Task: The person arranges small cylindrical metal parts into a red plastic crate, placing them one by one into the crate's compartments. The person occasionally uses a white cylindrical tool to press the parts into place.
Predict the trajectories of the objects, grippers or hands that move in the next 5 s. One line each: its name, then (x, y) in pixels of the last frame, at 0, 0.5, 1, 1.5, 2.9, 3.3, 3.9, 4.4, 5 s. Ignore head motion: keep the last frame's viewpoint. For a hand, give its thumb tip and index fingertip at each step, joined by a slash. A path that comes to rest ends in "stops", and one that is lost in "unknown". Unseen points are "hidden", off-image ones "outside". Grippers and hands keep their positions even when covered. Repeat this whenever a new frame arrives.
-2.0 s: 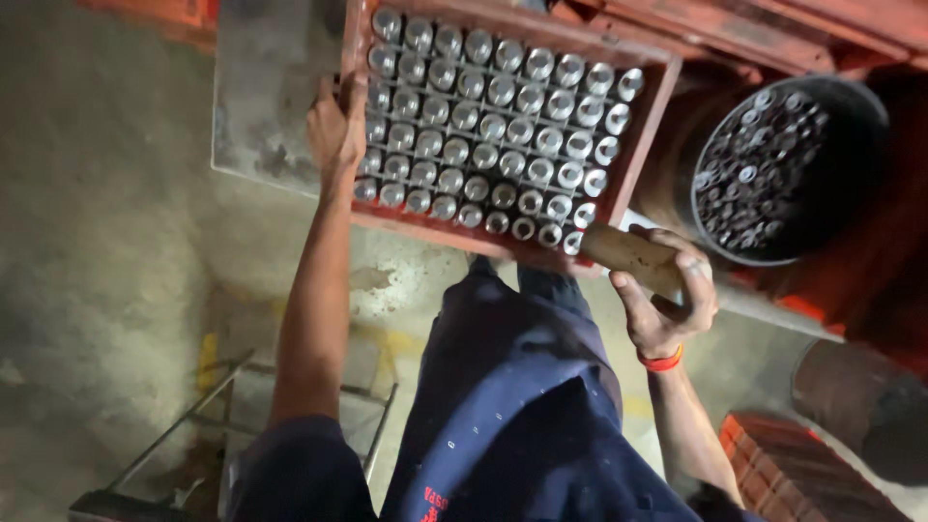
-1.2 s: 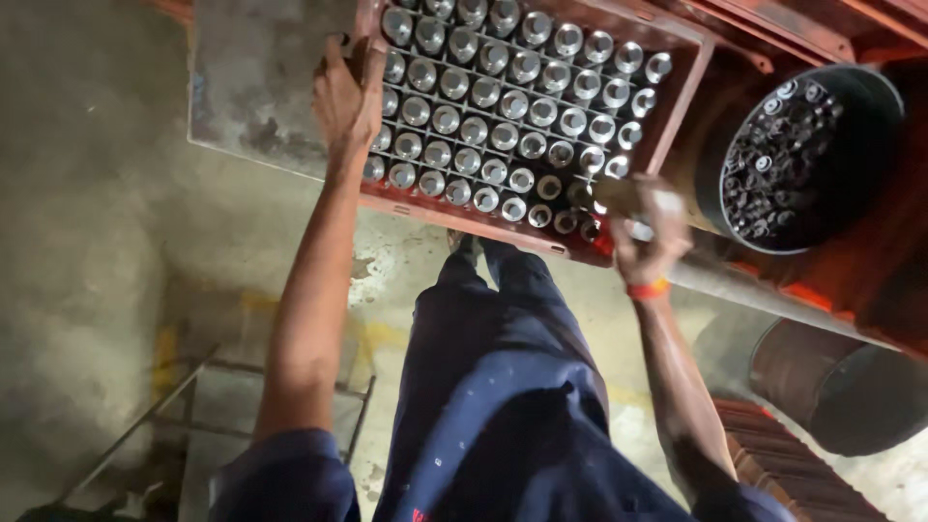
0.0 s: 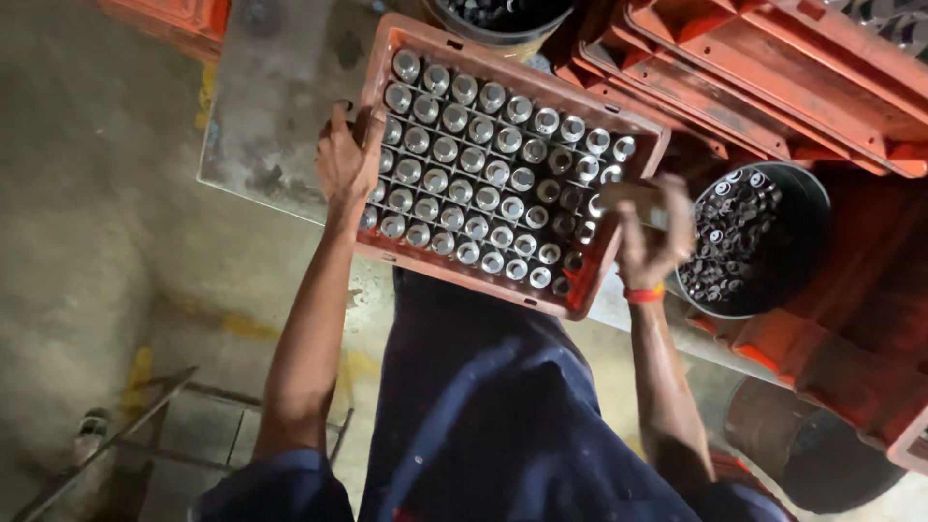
white cylindrical tool: (635, 202) (612, 160) (619, 129) (677, 125) (615, 172) (531, 218) (549, 230) (520, 259) (505, 238)
left hand: (381, 115)/(347, 106) (391, 108)/(355, 95) (387, 101)/(353, 91) (392, 106)/(358, 92) (401, 112)/(364, 85) (380, 140)/(349, 112) (346, 170)/(332, 163) (347, 163)/(330, 159) (354, 161)/(334, 156)
right hand: (615, 208)/(641, 184) (619, 163)/(648, 132) (635, 134)/(665, 100) (652, 126)/(707, 99) (591, 174)/(634, 145) (535, 210)/(546, 187) (546, 241)/(568, 212) (524, 267)/(533, 244) (502, 248)/(506, 230)

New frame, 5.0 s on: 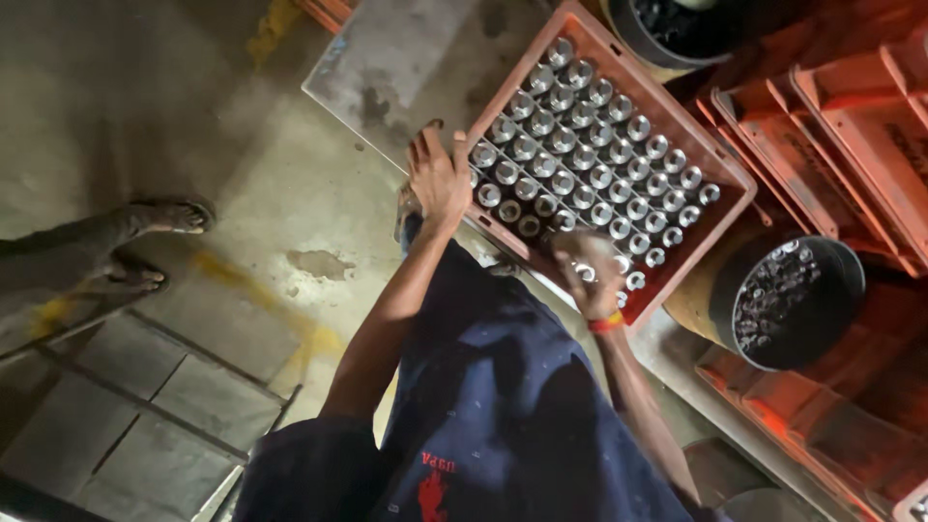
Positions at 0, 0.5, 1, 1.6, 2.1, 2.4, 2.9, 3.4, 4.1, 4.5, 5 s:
white cylindrical tool: (580, 246) (570, 213) (621, 188) (636, 160) (684, 162) (687, 145) (672, 108) (620, 96) (634, 98) (580, 121) (586, 150)
left hand: (460, 133)/(438, 122) (470, 139)/(448, 126) (472, 143)/(450, 130) (478, 153)/(447, 120) (472, 153)/(440, 120) (471, 150)/(440, 117) (470, 150)/(440, 117) (472, 149)/(446, 120) (482, 154)/(459, 125) stops
right hand: (571, 256)/(587, 239) (574, 220)/(603, 192) (594, 202)/(628, 178) (631, 173)/(656, 146) (660, 166)/(699, 147) (658, 150)/(699, 126) (665, 116)/(708, 84) (625, 91)/(659, 55) (611, 104)/(641, 81) (584, 123)/(598, 93) (568, 159)/(602, 130)

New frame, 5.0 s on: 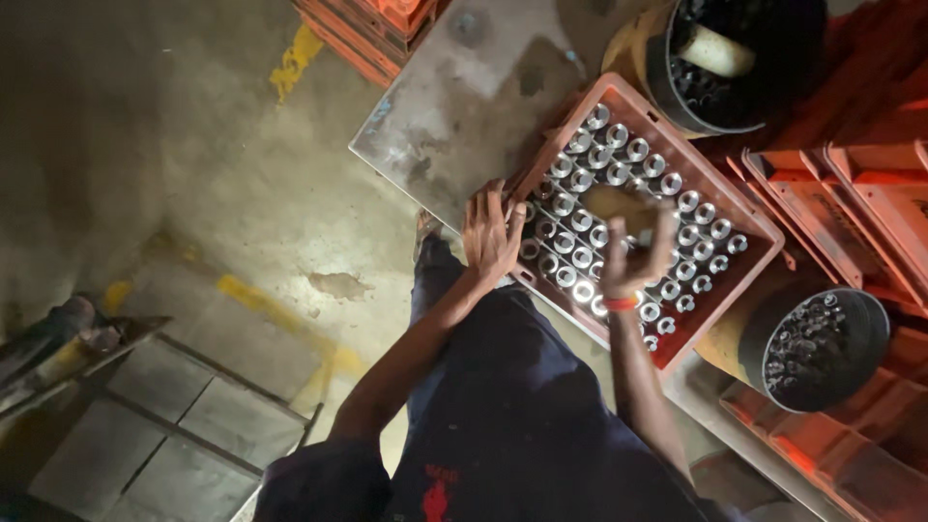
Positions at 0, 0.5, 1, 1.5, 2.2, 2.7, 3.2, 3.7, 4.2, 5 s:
white cylindrical tool: (622, 207) (609, 234) (589, 251) (568, 274) (558, 212) (641, 179) (658, 142) (698, 123) (628, 95) (617, 278)
left hand: (523, 204)/(501, 178) (522, 203)/(502, 180) (514, 198)/(497, 180) (501, 198)/(490, 187) (493, 199)/(493, 190) (501, 206)/(498, 195) (505, 209)/(498, 196) (502, 207)/(496, 193) (494, 201)/(490, 191) (469, 186)/(458, 174)
right hand: (604, 213)/(638, 190) (587, 239)/(617, 216) (579, 263)/(608, 243) (565, 279)/(585, 257) (559, 214)/(580, 188) (629, 187)/(671, 170) (632, 155)/(669, 135) (699, 125)/(778, 103) (627, 100)/(645, 76) (603, 278)/(620, 253)

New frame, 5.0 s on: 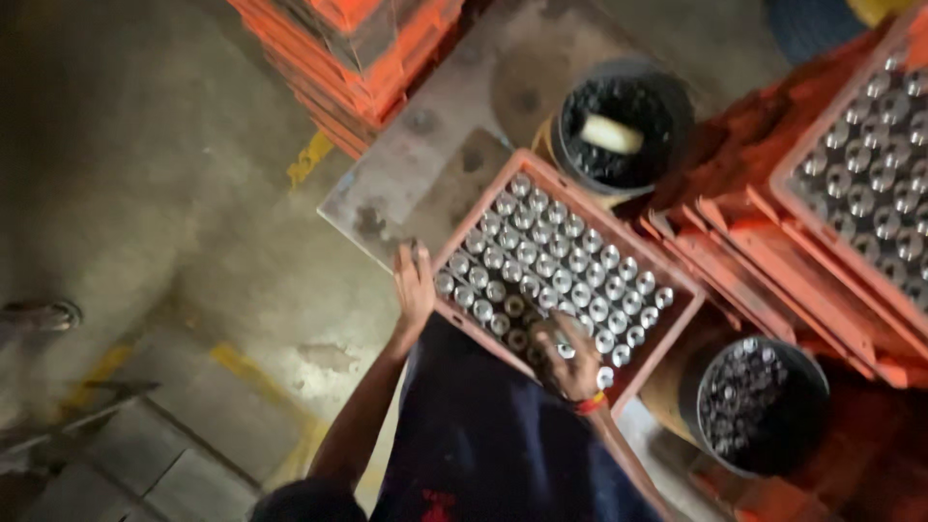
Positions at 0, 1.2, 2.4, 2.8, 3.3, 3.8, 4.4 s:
white cylindrical tool: (554, 334) (603, 309) (745, 411) stops
small metal cylinder: (538, 200) (538, 200) (538, 200) (538, 200) (538, 204) (549, 200) (538, 221)
left hand: (422, 250)/(417, 241) (413, 233)/(403, 226) (428, 246)/(418, 236) (502, 217)/(508, 191) (527, 201)/(523, 167) (535, 188)/(527, 159) (515, 219)/(529, 187)
right hand: (545, 336)/(558, 311) (586, 311)/(605, 290) (659, 350)/(672, 342) (541, 227)/(556, 217) (536, 212)/(545, 205) (536, 204)/(545, 199) (532, 238)/(549, 220)

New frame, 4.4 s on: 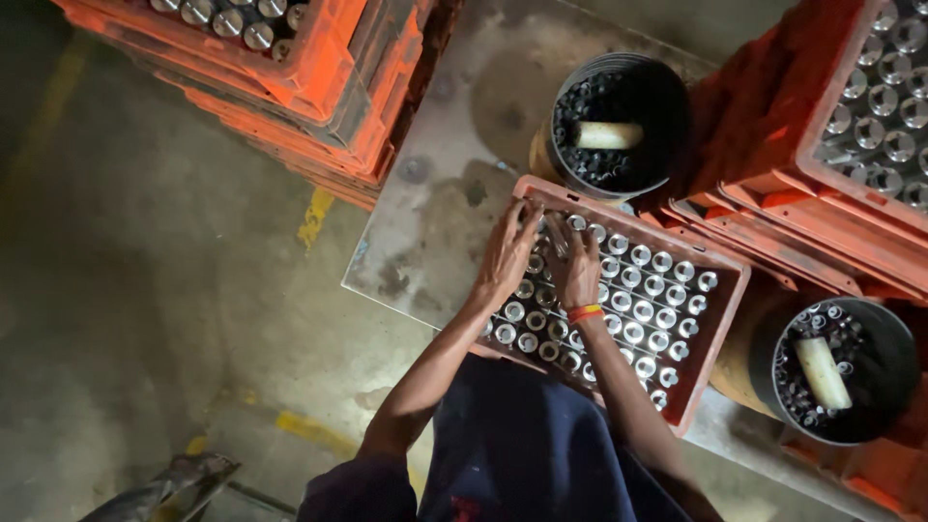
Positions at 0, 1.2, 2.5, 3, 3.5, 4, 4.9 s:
small metal cylinder: (555, 235) hidden (554, 216) stops
small metal cylinder: (596, 233) (618, 273) hidden (598, 234) stops
small metal cylinder: (639, 254) hidden (671, 286) (645, 252) stops
small metal cylinder: (706, 280) (706, 280) (706, 280) (706, 280) (706, 280) (706, 280) (761, 315)
left hand: (531, 237)/(537, 204) (571, 222)/(568, 217) (603, 223)/(595, 211) (623, 264)/(629, 250) (671, 247)/(658, 235) (644, 275)/(655, 245) (546, 319)/(548, 310)
right hand: (553, 251)/(566, 229) (641, 243)/(631, 238) (663, 268)/(663, 259) (665, 285)/(679, 264) (686, 279)/(698, 266) (669, 296)/(685, 272) (792, 317)/(777, 300)

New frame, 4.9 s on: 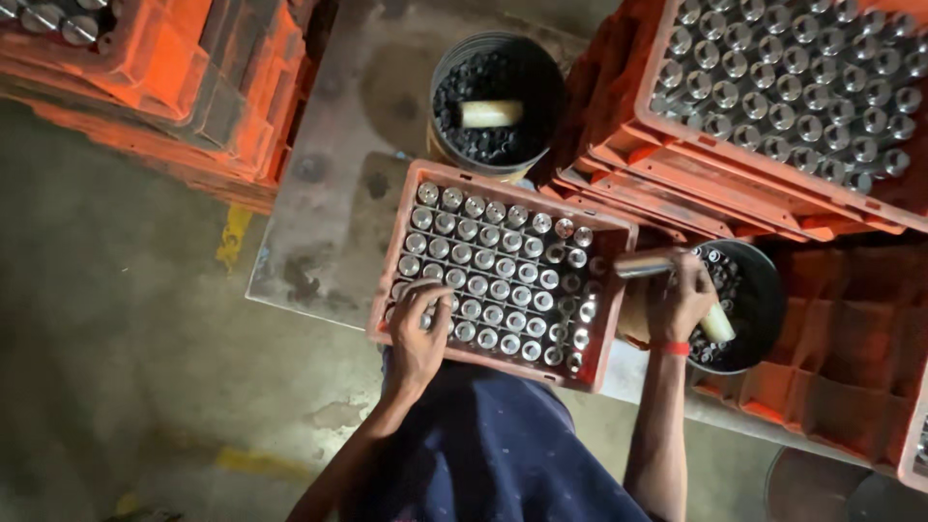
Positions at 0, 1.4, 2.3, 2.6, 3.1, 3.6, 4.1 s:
small metal cylinder: (644, 265) (602, 241) stops
small metal cylinder: hidden hidden hidden (420, 239) (425, 259) (416, 241) (416, 241)
small metal cylinder: hidden hidden hidden (449, 247) (459, 265) (435, 247) (435, 247)
left hand: (451, 298)/(451, 289) (439, 215)/(424, 202) (425, 254)/(416, 229) (432, 242)/(421, 223) (434, 271)/(430, 246) (417, 280)/(408, 255) (418, 264)/(414, 253)
right hand: (674, 265)/(663, 251) (460, 231)/(463, 220) (448, 257)/(450, 245) (458, 257)/(453, 245) (457, 271)/(475, 249) (440, 284)/(440, 270) (504, 272)/(489, 265)

